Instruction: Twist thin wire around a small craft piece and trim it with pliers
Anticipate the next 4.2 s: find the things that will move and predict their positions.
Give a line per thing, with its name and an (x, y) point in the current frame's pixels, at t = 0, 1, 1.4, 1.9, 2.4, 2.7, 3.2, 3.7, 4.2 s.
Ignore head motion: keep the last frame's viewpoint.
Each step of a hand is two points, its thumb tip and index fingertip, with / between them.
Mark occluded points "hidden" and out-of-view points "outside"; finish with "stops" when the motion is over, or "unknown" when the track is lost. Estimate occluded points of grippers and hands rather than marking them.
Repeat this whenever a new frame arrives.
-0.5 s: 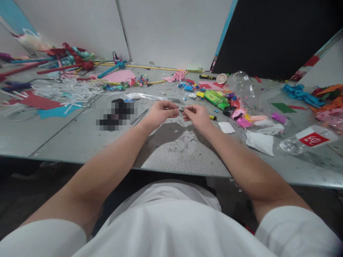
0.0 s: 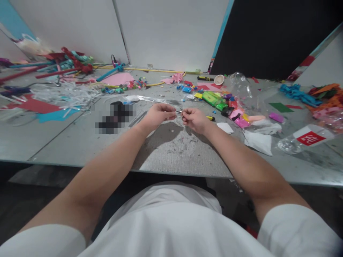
right hand: (177, 112)/(183, 114) (180, 109)/(185, 114) (180, 107)/(184, 109) (181, 109)/(183, 112) (182, 115)/(184, 116) (182, 105)/(187, 106) (180, 107)/(182, 111) stops

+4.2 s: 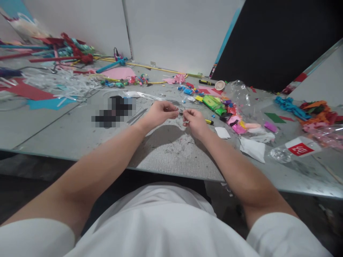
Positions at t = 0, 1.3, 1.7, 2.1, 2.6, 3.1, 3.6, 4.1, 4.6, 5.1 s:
small silver wire craft piece: (181, 111) (181, 111) (180, 112) (180, 111) (180, 113) (179, 114) (180, 113) (180, 112) (180, 113) (174, 106)
yellow and black pliers: (208, 121) (208, 121) (208, 121) (208, 121) (208, 121) (208, 121) (208, 121) (208, 121) (198, 121) (193, 120)
left hand: (180, 114)/(177, 111) (181, 114)/(175, 111) (181, 112)/(175, 109) (180, 113)/(175, 110) (179, 117)/(177, 114) (177, 115)/(175, 113) (180, 117)/(177, 114) (178, 114)/(175, 111) (179, 116)/(175, 112) (175, 104)/(168, 104)
right hand: (179, 108)/(183, 113) (184, 109)/(184, 113) (184, 108)/(185, 111) (184, 110)/(187, 112) (180, 116)/(183, 114) (180, 114)/(182, 114) (180, 114)/(185, 116) (181, 111)/(181, 114) (182, 113)/(182, 116) (191, 130)/(192, 118)

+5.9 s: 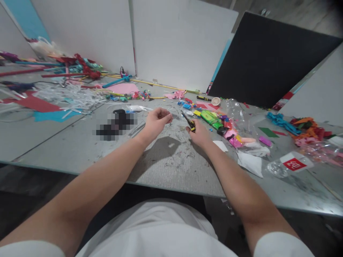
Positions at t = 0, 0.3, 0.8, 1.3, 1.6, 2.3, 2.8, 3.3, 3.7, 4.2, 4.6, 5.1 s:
small silver wire craft piece: (175, 116) (175, 117) (175, 117) (175, 118) (173, 117) (170, 127) stops
left hand: (175, 115)/(168, 116) (175, 116)/(169, 117) (175, 116)/(169, 117) (174, 116)/(169, 117) (173, 114)/(166, 114) (170, 124)/(169, 121) (170, 124)/(165, 120) (170, 123)/(165, 119) (171, 124)/(167, 120) (170, 125)/(169, 122) stops
right hand: (186, 127)/(188, 123) (183, 126)/(188, 125) (184, 128)/(188, 127) (186, 128)/(189, 127) (188, 126)/(191, 125) (192, 131)/(186, 123) stops

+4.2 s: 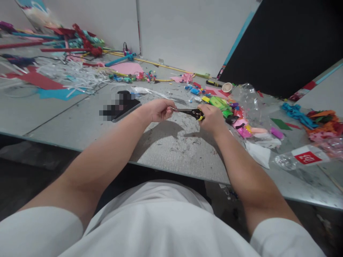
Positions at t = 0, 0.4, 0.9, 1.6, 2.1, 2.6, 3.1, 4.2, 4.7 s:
small silver wire craft piece: (174, 109) (175, 111) (176, 109) (178, 105) (183, 107) (184, 111) (184, 110) (186, 112) (187, 114)
yellow and black pliers: (198, 114) (198, 114) (198, 112) (197, 115) (197, 118) (220, 118) stops
left hand: (175, 109)/(175, 105) (175, 110)/(177, 106) (174, 109)/(178, 106) (179, 105)/(178, 106) (184, 107)/(186, 107) (184, 108)/(183, 108) (183, 104)/(182, 107) (185, 110)/(184, 111) (187, 114)/(185, 114)
right hand: (201, 117)/(195, 110) (202, 117)/(195, 110) (201, 116)/(196, 109) (192, 120)/(195, 114) (190, 109)/(192, 113) (185, 112)/(189, 116) (187, 111)/(190, 119) (192, 104)/(192, 110) (189, 107)/(190, 114)

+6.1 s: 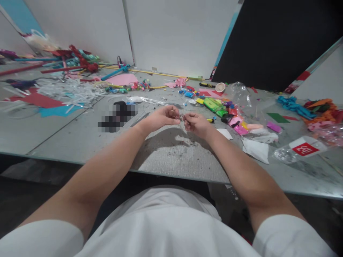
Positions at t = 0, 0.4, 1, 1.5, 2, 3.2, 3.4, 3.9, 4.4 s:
left hand: (181, 124)/(177, 116) (181, 128)/(182, 121) (183, 129)/(184, 121) (183, 123)/(184, 121) (179, 117)/(178, 121) (181, 124)/(176, 126) (180, 124)/(176, 126) (181, 118)/(180, 119) (180, 117)/(180, 117)
right hand: (180, 114)/(184, 119) (177, 119)/(181, 122) (177, 123)/(181, 124) (178, 120)/(179, 124) (174, 118)/(179, 122) (175, 128)/(181, 126) (176, 128)/(182, 126) (175, 122)/(182, 121) (176, 117)/(182, 120)

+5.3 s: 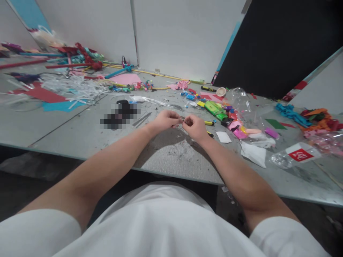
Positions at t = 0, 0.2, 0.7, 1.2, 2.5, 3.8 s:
right hand: (182, 123)/(185, 124) (182, 123)/(186, 124) (183, 123)/(186, 125) (181, 122)/(180, 123) (179, 124)/(179, 125) (176, 123)/(178, 125)

